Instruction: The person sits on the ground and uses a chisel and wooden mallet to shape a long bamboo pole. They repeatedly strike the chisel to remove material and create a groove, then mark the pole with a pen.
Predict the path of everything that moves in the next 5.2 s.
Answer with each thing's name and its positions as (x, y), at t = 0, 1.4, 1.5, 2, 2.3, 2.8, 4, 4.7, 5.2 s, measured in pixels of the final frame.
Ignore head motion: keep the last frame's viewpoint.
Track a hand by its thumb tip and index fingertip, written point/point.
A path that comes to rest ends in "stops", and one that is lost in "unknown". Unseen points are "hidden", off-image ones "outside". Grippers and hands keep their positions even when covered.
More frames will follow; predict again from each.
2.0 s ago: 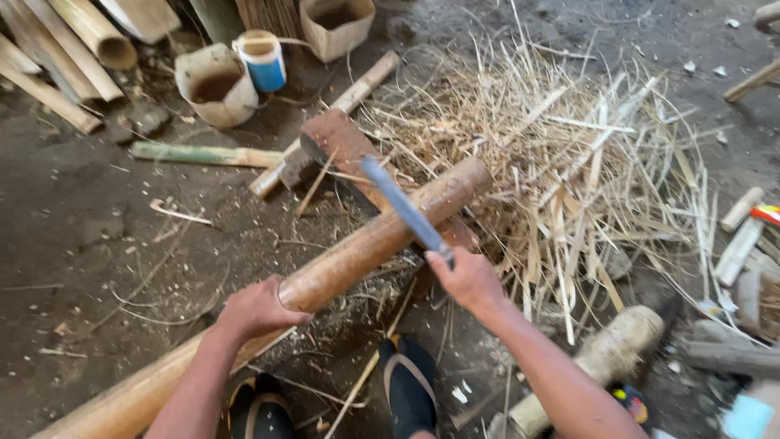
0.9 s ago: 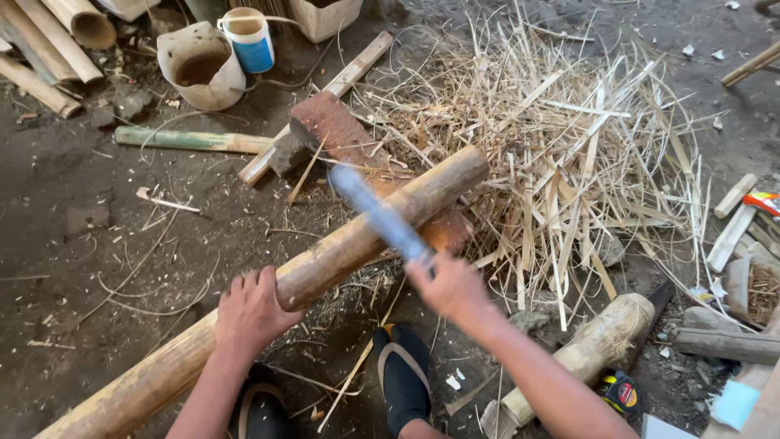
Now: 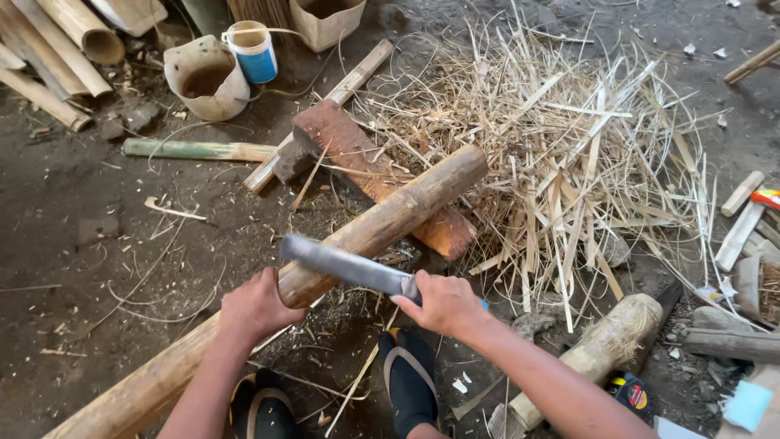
long bamboo pole: (297, 283) (283, 268) (287, 279) (287, 266) (283, 281) (279, 268) (283, 286) (290, 274) (303, 285)
machete with blue handle end: (372, 274) (408, 196) (441, 175) (479, 158) (355, 275) (422, 183) (368, 280) (458, 174) (407, 230)
left hand: (303, 311)/(273, 287) (304, 302)/(271, 274) (302, 299)/(273, 270) (302, 292)/(265, 251) (301, 301)/(271, 263) (298, 303)/(264, 276) (296, 306)/(280, 279) (295, 301)/(289, 286) (316, 315)/(279, 276)
right hand: (409, 280)/(434, 280) (430, 238)/(455, 242) (443, 213)/(465, 226) (478, 194)/(498, 219) (391, 278)/(416, 274) (431, 229)/(454, 235) (404, 269)/(430, 271) (468, 215)/(480, 243) (427, 262)/(451, 265)

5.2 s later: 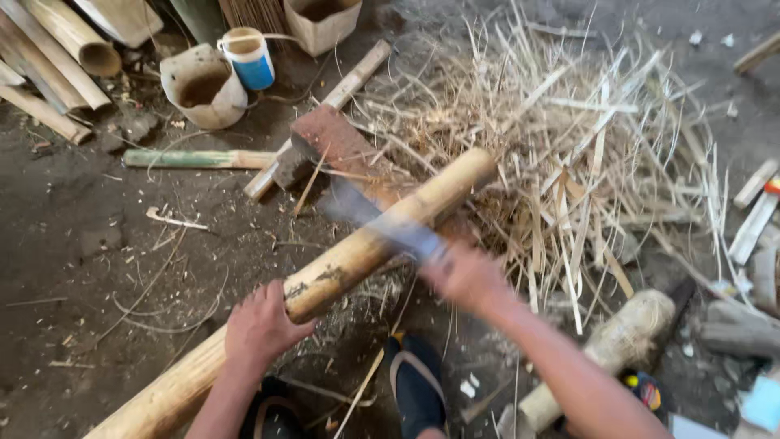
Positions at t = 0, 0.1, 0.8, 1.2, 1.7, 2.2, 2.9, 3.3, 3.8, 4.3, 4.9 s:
long bamboo pole: (300, 293) (304, 289) (316, 290) (325, 290) (316, 279) (306, 278) (269, 353) (393, 295) stops
machete with blue handle end: (402, 232) (455, 177) (380, 283) (424, 227) (426, 214) (474, 177) (439, 237) (502, 265) (617, 323) (558, 275) (472, 195)
wooden club mallet: (609, 351) (609, 351) (609, 351) (609, 351) (609, 351) (609, 351) (609, 351) (609, 351) (596, 337) (573, 274) (625, 290)
left hand: (316, 321)/(277, 284) (315, 319)/(278, 281) (320, 322)/(283, 276) (333, 329)/(306, 299) (316, 314)/(296, 286) (307, 311)/(276, 278) (349, 317)/(306, 272) (563, 352)/(600, 335) (624, 391)/(669, 365) (589, 280)/(590, 253) (492, 181)/(478, 165)
right hand: (423, 263)/(449, 264) (456, 218)/(473, 240) (425, 276)/(448, 277) (448, 259)/(474, 270) (451, 247)/(474, 256) (485, 216)/(490, 243) (438, 261)/(430, 282) (539, 308)/(532, 290) (556, 351)/(563, 355) (513, 256)/(510, 275) (589, 337)/(568, 311)

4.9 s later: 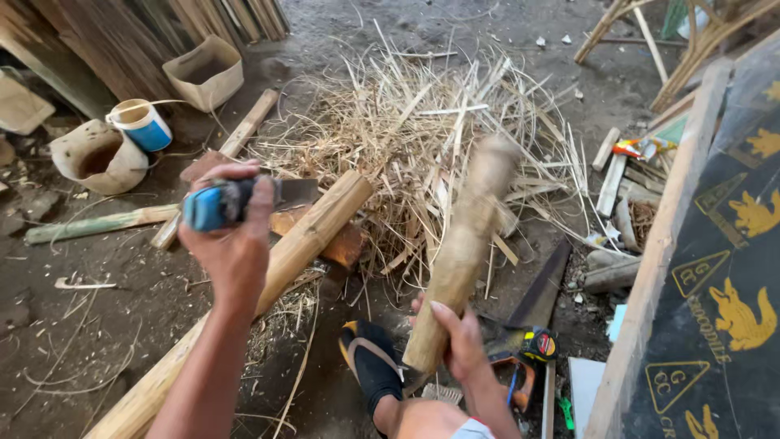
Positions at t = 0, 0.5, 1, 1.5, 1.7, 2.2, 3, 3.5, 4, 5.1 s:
machete with blue handle end: (256, 196) (276, 95) (332, 97) (335, 104) (335, 106) (356, 66) (312, 111) (282, 89) (165, 262) (128, 245)
wooden club mallet: (461, 256) (403, 141) (402, 187) (399, 186) (403, 185) (418, 184) (390, 209) (350, 219) (410, 150) (240, 341)
left hand: (270, 182)/(253, 172) (309, 61)/(310, 84) (347, 73)/(351, 78) (358, 82)/(360, 89) (358, 81)/(362, 88) (378, 52)/(374, 77) (339, 93)/(338, 121) (307, 82)/(311, 112) (108, 237)/(124, 240) (167, 215)/(157, 235)
right hand: (443, 304)/(437, 288) (404, 188)/(421, 158) (393, 222)/(408, 205) (390, 219)/(415, 203) (395, 218)/(412, 204) (434, 211)/(445, 166) (398, 245)/(412, 205) (363, 245)/(379, 201) (392, 194)/(397, 190) (263, 366)/(265, 343)

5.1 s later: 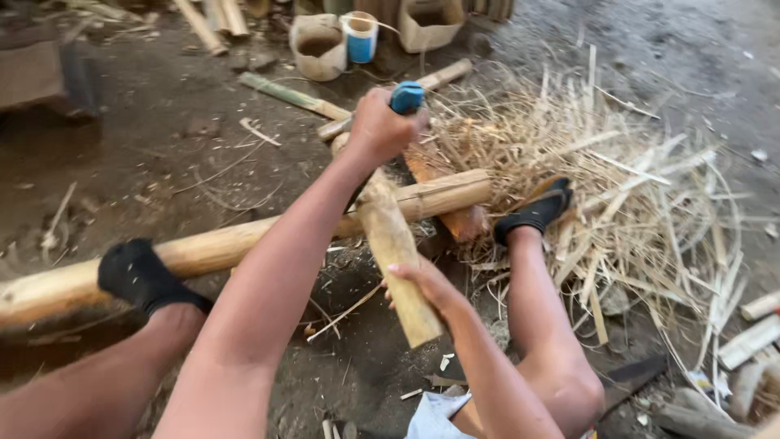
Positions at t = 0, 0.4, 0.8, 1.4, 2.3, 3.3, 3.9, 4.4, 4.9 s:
machete with blue handle end: (392, 122) (257, 171) (352, 103) (274, 111) (112, 226) (266, 207) (305, 174) (290, 153) (316, 130)
wooden club mallet: (388, 238) (618, 191) (350, 223) (314, 239) (408, 220) (303, 290) (673, 211) (472, 226) (326, 254)
left hand: (427, 117)/(414, 126) (219, 131)/(221, 137) (367, 112)/(357, 120) (299, 113)/(295, 125) (54, 196)/(60, 203) (292, 192)/(286, 198) (259, 136)/(261, 144) (288, 117)/(281, 120) (339, 130)/(333, 138)
right hand: (391, 267)/(390, 255) (574, 213)/(550, 218) (363, 251)/(366, 248) (341, 256)/(339, 259) (398, 252)/(391, 248) (312, 335)/(322, 292) (596, 223)/(595, 229) (465, 258)/(457, 248) (331, 271)/(324, 276)

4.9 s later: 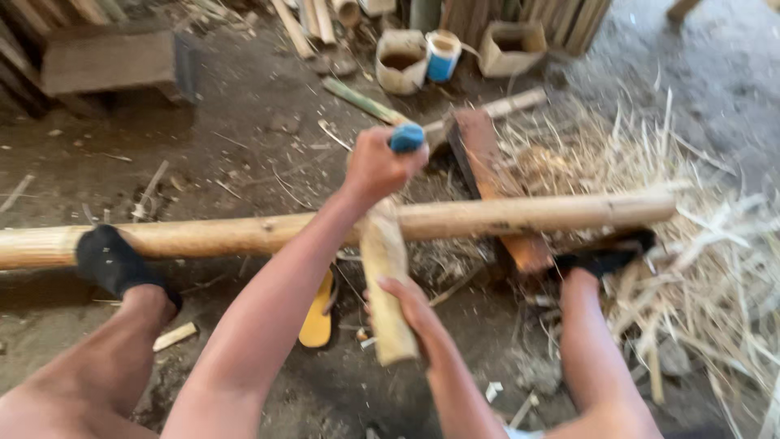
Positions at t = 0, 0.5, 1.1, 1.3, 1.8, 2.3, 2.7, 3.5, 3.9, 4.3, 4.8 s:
machete with blue handle end: (402, 144) (241, 194) (181, 200) (241, 128) (147, 212) (247, 184) (377, 181) (339, 159) (352, 102) (195, 174) (248, 157)
wooden club mallet: (386, 262) (594, 233) (577, 223) (302, 253) (482, 208) (345, 285) (464, 276) (526, 253) (354, 256) (576, 206) (349, 280)
left hand: (424, 147)/(416, 153) (200, 148)/(199, 155) (116, 153)/(123, 164) (252, 122)/(248, 133) (84, 183)/(93, 190) (287, 175)/(281, 182) (372, 139)/(369, 148) (348, 122)/(340, 125) (354, 103)/(349, 106) (140, 115)/(139, 128) (268, 117)/(264, 132)
right hand: (391, 279)/(380, 283) (507, 248)/(490, 248) (492, 218)/(474, 219) (324, 269)/(309, 279) (392, 241)/(384, 243) (354, 333)/(362, 308) (464, 307)/(465, 295) (526, 287)/(511, 275) (388, 263)/(383, 262) (521, 243)/(504, 232) (352, 313)/(355, 294)

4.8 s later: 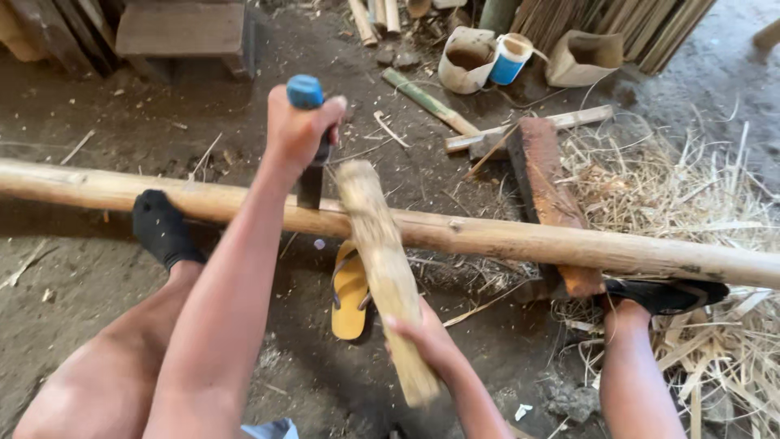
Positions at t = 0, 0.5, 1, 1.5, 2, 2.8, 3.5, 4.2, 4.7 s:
machete with blue handle end: (314, 146) (548, 220) (388, 186) (308, 179) (321, 167) (347, 173) (493, 194) (422, 159) (428, 173)
wooden club mallet: (388, 280) (498, 258) outside (670, 276) (447, 270) (442, 292) (655, 280) (656, 277) (447, 263)
left hand: (340, 109)/(334, 123) (606, 234)/(584, 232) (375, 131)/(370, 147) (258, 136)/(258, 153) (316, 127)/(308, 139) (384, 152)/(377, 166) (523, 188)/(522, 187) (431, 131)/(427, 135) (454, 162)/(440, 178)
right hand: (388, 316)/(391, 295) (478, 306)/(493, 285) (629, 289)/(625, 283) (620, 311)/(599, 294) (444, 298)/(443, 290) (432, 351)/(447, 312) (659, 308)/(663, 304) (640, 319)/(604, 301) (453, 283)/(431, 289)

